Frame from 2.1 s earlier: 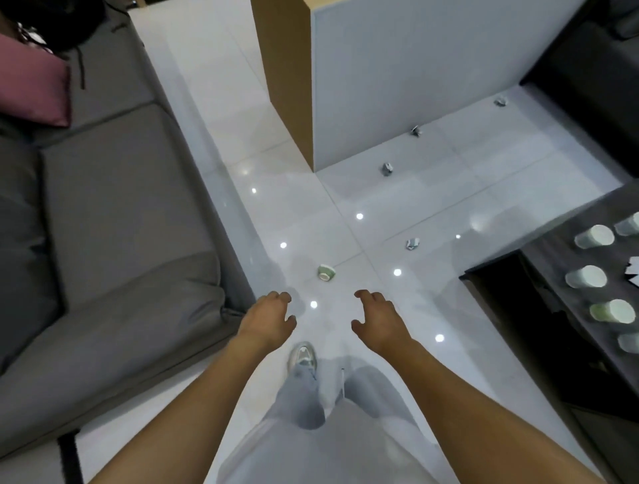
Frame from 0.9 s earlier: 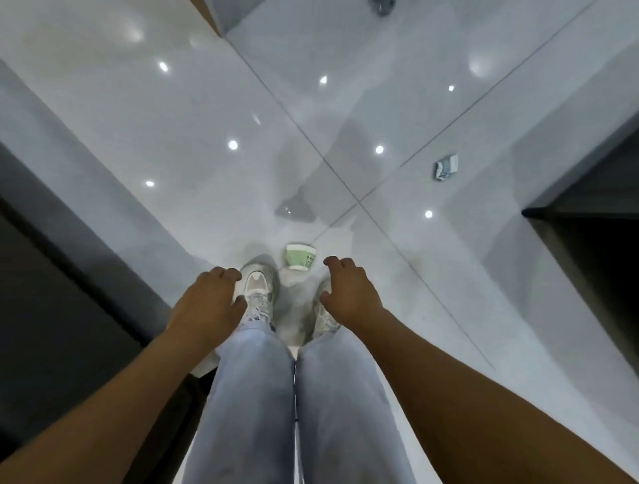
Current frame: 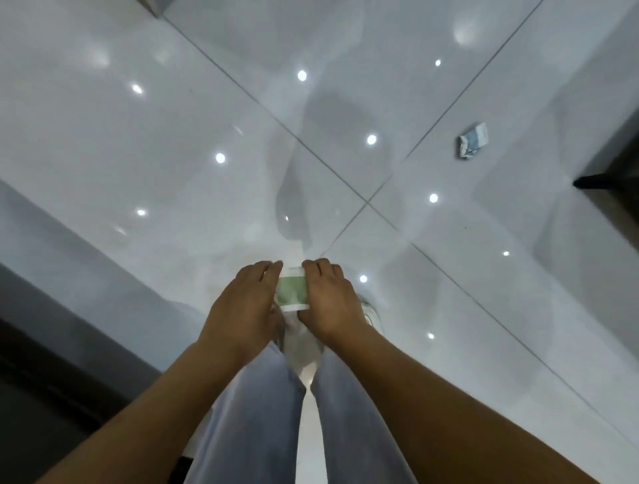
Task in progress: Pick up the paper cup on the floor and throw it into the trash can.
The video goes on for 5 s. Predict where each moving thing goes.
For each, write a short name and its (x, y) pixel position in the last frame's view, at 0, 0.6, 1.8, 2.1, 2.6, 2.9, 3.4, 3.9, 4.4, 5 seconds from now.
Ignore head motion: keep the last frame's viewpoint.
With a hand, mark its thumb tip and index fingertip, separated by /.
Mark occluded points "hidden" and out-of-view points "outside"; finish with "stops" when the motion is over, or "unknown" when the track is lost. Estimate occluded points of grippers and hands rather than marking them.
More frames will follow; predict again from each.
green and white paper cup: (293, 289) (426, 242) outside (464, 52) (458, 56) outside hidden hidden hidden hidden
crumpled light blue paper cup: (472, 141) (472, 141) (472, 141) (472, 141) (474, 125) (599, 60) hidden hidden hidden hidden
left hand: (284, 300)/(282, 254) (344, 287)/(397, 70) outside (456, 60)/(469, 24) (454, 64)/(462, 29) outside unknown
right hand: (298, 303)/(302, 264) (461, 375)/(491, 135) (557, 89)/(573, 66) (466, 137)/(488, 108) (472, 131)/(485, 108) (601, 69)/(615, 28) unknown

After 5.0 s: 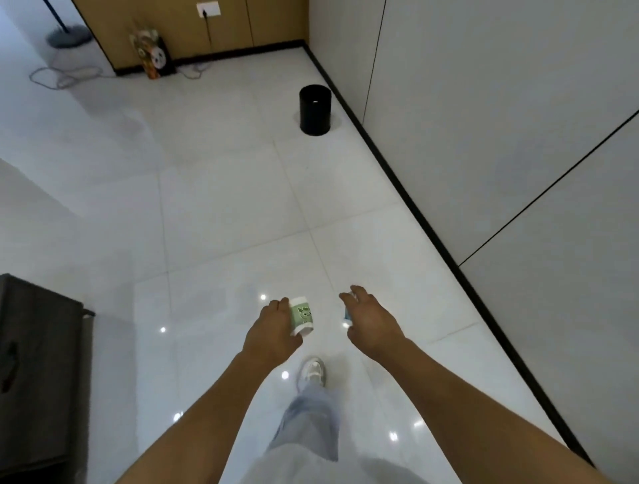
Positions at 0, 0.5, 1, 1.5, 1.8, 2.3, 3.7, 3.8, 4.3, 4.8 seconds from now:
green and white paper cup: (301, 315) (328, 149) (334, 72) (313, 20) (312, 10) (309, 4) hidden hidden hidden hidden
crumpled light blue paper cup: (347, 314) (366, 162) (369, 77) (344, 30) (341, 21) (334, 8) hidden hidden hidden hidden
left hand: (307, 325)/(287, 296) (332, 154)/(320, 140) (336, 76)/(326, 66) (314, 22)/(307, 16) (313, 11)/(306, 7) (312, 5)/(302, 3) (305, 27)/(299, 28) (303, 22)/(296, 23) (299, 16)/(289, 22) (319, 68)/(311, 80)
right hand: (357, 320)/(342, 290) (373, 168)/(364, 152) (374, 80)/(367, 71) (347, 32)/(343, 26) (342, 22)/(339, 16) (333, 8)/(330, 3) (311, 27)/(307, 25) (308, 22)/(303, 21) (300, 16)/(288, 17) (313, 64)/(298, 70)

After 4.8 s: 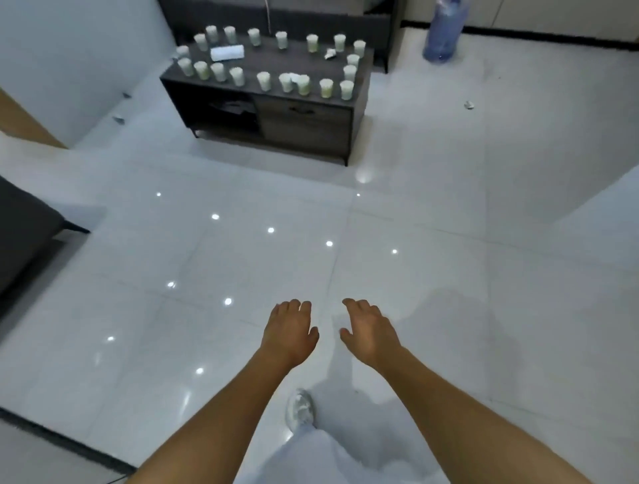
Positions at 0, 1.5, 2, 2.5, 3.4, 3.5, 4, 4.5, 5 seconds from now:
left hand: (316, 322)/(308, 301) (105, 105)/(99, 106) (75, 57)/(70, 60) (44, 41)/(41, 45) (32, 20)/(32, 25) (34, 19)/(34, 24) (76, 68)/(78, 71) (104, 106)/(105, 107) (105, 102)/(107, 102)
right hand: (341, 325)/(345, 297) (134, 99)/(133, 93) (104, 57)/(103, 54) (73, 37)/(73, 36) (57, 17)/(62, 18) (60, 18)/(64, 18) (93, 68)/(98, 68) (116, 112)/(120, 111) (110, 105)/(111, 106)

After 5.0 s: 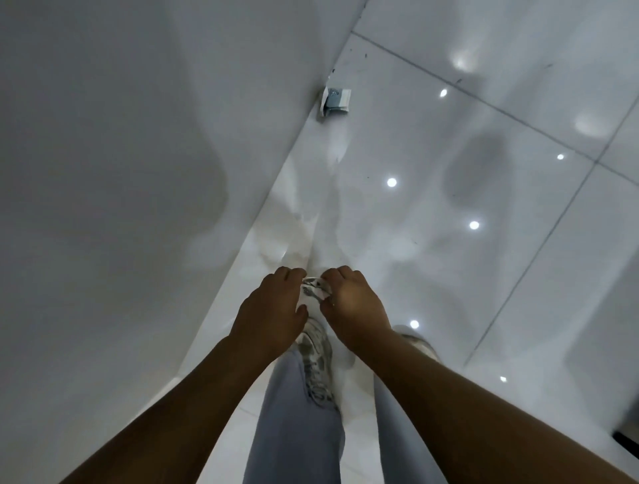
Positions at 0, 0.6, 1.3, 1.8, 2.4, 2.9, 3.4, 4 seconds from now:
crumpled white and blue paper cup: (316, 287) (338, 258) (359, 116) (329, 167) (346, 144) hidden hidden hidden
folded blue and white paper cup: (335, 101) (335, 101) (335, 101) (329, 91) (389, 93) hidden hidden hidden
left hand: (310, 297)/(306, 263) (337, 250)/(335, 230) (379, 86)/(359, 82) (335, 150)/(329, 140) (353, 131)/(344, 125) unknown
right hand: (326, 293)/(322, 278) (434, 264)/(417, 192) (414, 50)/(413, 25) (319, 95)/(334, 74) (386, 106)/(393, 72) unknown

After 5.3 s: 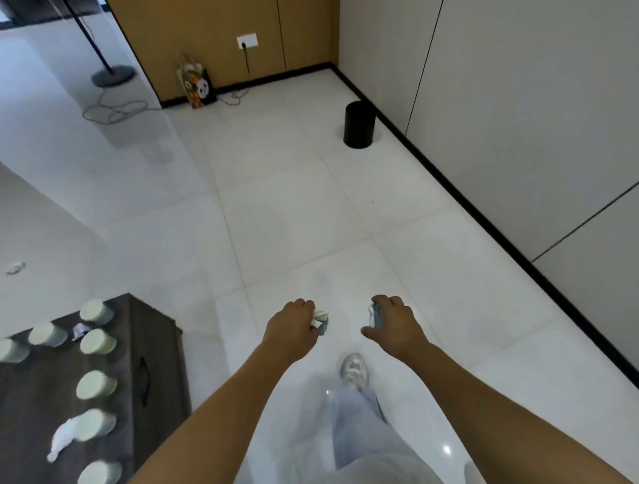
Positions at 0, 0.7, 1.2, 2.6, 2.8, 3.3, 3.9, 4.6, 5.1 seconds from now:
crumpled white and blue paper cup: (319, 321) (338, 130) (354, 69) (358, 37) (356, 51) (364, 67) hidden hidden hidden
folded blue and white paper cup: (375, 315) (373, 124) (383, 70) (374, 31) (367, 46) hidden hidden hidden hidden
left hand: (316, 318)/(311, 312) (336, 128)/(333, 129) (351, 67)/(350, 68) (356, 35)/(354, 37) (356, 50)/(354, 51) (363, 66)/(360, 67) (360, 45)/(354, 49) (331, 56)/(323, 64) (318, 90)/(312, 102)
right hand: (361, 327)/(373, 298) (364, 136)/(372, 127) (375, 79)/(382, 74) (371, 36)/(371, 35) (363, 51)/(364, 48) (372, 66)/(372, 66) (361, 42)/(357, 43) (333, 57)/(322, 60) (312, 84)/(299, 91)

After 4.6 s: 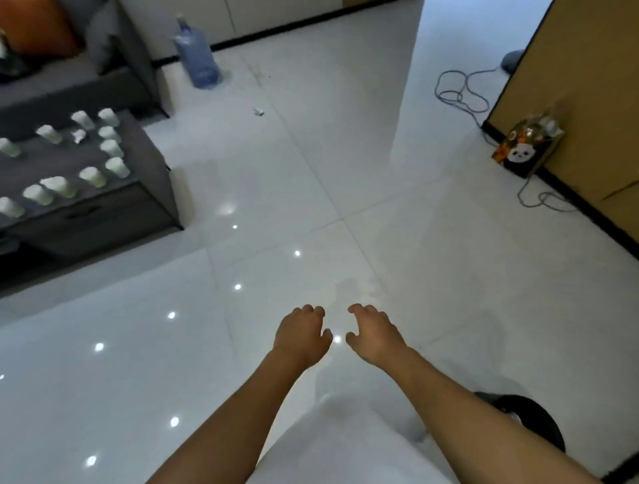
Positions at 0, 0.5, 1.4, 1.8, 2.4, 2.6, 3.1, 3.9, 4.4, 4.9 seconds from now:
left hand: (330, 324)/(322, 308) (166, 299)/(159, 294) (39, 223)/(38, 222) (105, 148)/(105, 148) (172, 86)/(172, 89) (177, 67)/(177, 71) (192, 31)/(192, 36) (199, 19)/(199, 24) (219, 68)/(219, 72) (237, 106)/(237, 109)
right hand: (347, 330)/(350, 306) (202, 289)/(200, 269) (75, 213)/(78, 201) (140, 151)/(145, 144) (198, 86)/(203, 82) (202, 67)/(207, 64) (216, 30)/(221, 30) (223, 16)/(227, 18) (239, 71)/(241, 72) (250, 113)/(255, 109)

